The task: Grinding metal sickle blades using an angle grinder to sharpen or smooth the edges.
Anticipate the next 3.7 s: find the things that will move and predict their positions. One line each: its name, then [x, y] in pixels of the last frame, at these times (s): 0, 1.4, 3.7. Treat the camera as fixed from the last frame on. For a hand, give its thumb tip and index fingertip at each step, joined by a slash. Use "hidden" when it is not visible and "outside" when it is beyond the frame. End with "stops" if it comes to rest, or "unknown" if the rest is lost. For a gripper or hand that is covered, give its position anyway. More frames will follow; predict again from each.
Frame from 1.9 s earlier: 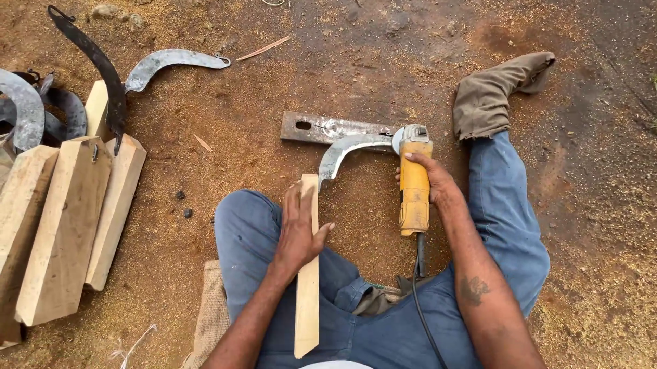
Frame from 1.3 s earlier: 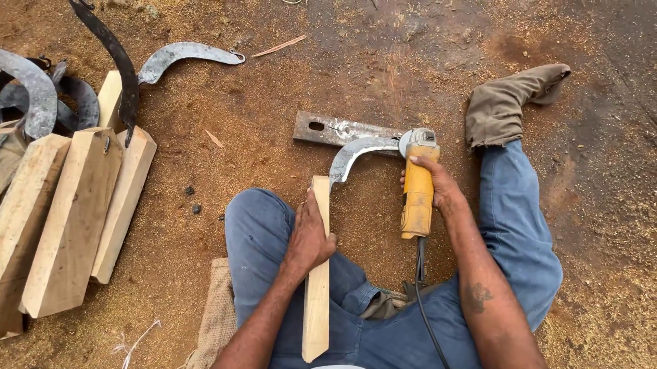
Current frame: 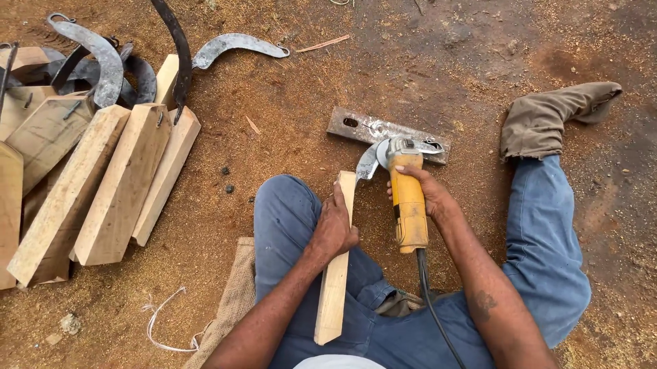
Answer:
yellow angle grinder: [407, 197] [417, 186] hidden
sickle with wooden handle: [340, 232] [338, 232] [51, 334]
left hand: [351, 229]/[330, 184] [352, 228]/[329, 184] [92, 327]/outside
right hand: [399, 168]/[392, 176] [412, 156]/[408, 160] unknown

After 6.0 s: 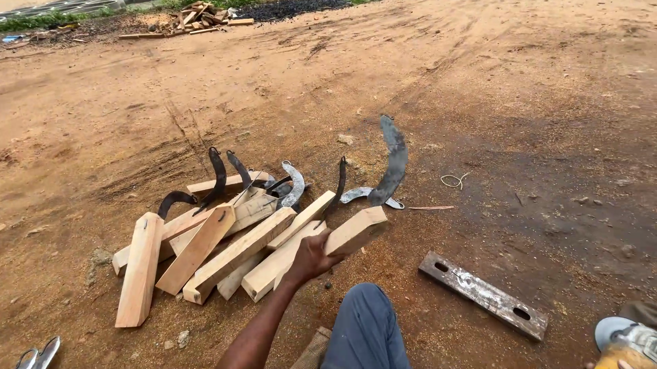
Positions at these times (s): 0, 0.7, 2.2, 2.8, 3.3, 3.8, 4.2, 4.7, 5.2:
yellow angle grinder: [626, 348] outside [536, 365] [512, 354] [507, 351] [504, 343] [504, 347] [498, 349] [498, 351]
sickle with wooden handle: [354, 231] [415, 269] [478, 220] stops
left hand: [349, 257]/[335, 240] [396, 240]/[386, 233] [507, 207]/[500, 172] [501, 208]/[495, 173] [504, 208]/[495, 177] [507, 212]/[500, 185] [506, 210]/[498, 182] [505, 210]/[497, 181] [501, 207]/[492, 181]
right hand: [629, 344]/[601, 347] outside [540, 333]/[527, 335] [516, 323]/[503, 325] [517, 324]/[496, 324] [533, 322]/[496, 309] [521, 320]/[495, 317] [513, 325]/[491, 320] [513, 325]/[489, 320]

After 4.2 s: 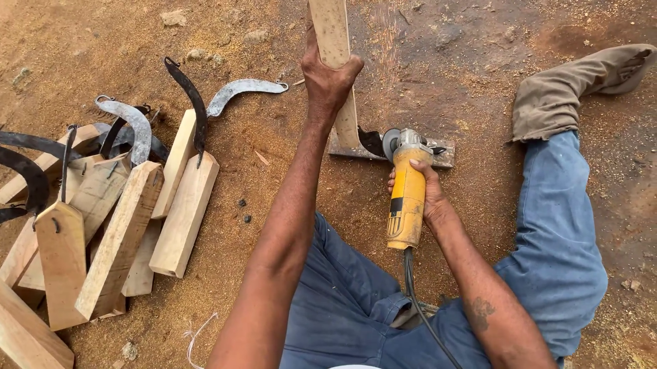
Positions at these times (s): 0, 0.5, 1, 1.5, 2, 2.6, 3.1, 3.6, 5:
right hand: [412, 161]/[394, 167] [408, 167]/[392, 171] [408, 169]/[390, 173] [401, 175]/[395, 176] [409, 163]/[402, 165] [408, 162]/[402, 164] [415, 160]/[410, 163] [413, 165]/[411, 165] [411, 159]/[405, 163]

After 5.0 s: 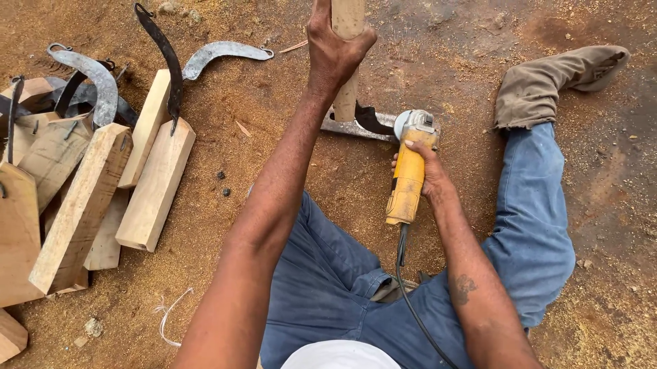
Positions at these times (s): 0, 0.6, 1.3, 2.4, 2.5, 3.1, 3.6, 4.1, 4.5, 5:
yellow angle grinder: [410, 169] [432, 168] [426, 170] [466, 170] [483, 169] [502, 178] [480, 196] [447, 195] [451, 195] [456, 202]
sickle with wooden handle: [346, 64] [347, 66] [349, 65] [320, 71] [298, 76] [290, 171] [328, 178] stops
left hand: [369, 28]/outside [367, 27]/[355, 13] [370, 28]/[356, 9] [313, 16]/outside [257, 17]/[234, 14] [234, 232]/[216, 225] [254, 247]/[235, 238] [448, 190]/[451, 210] [446, 195]/[452, 217] [454, 202]/[458, 225]
right hand: [409, 143]/[400, 147] [433, 141]/[427, 145] [423, 144]/[418, 146] [472, 142]/[463, 142] [492, 142]/[479, 140] [514, 152]/[496, 144] [479, 169]/[471, 165] [437, 177]/[435, 173] [437, 178]/[436, 176] [443, 185]/[442, 183]

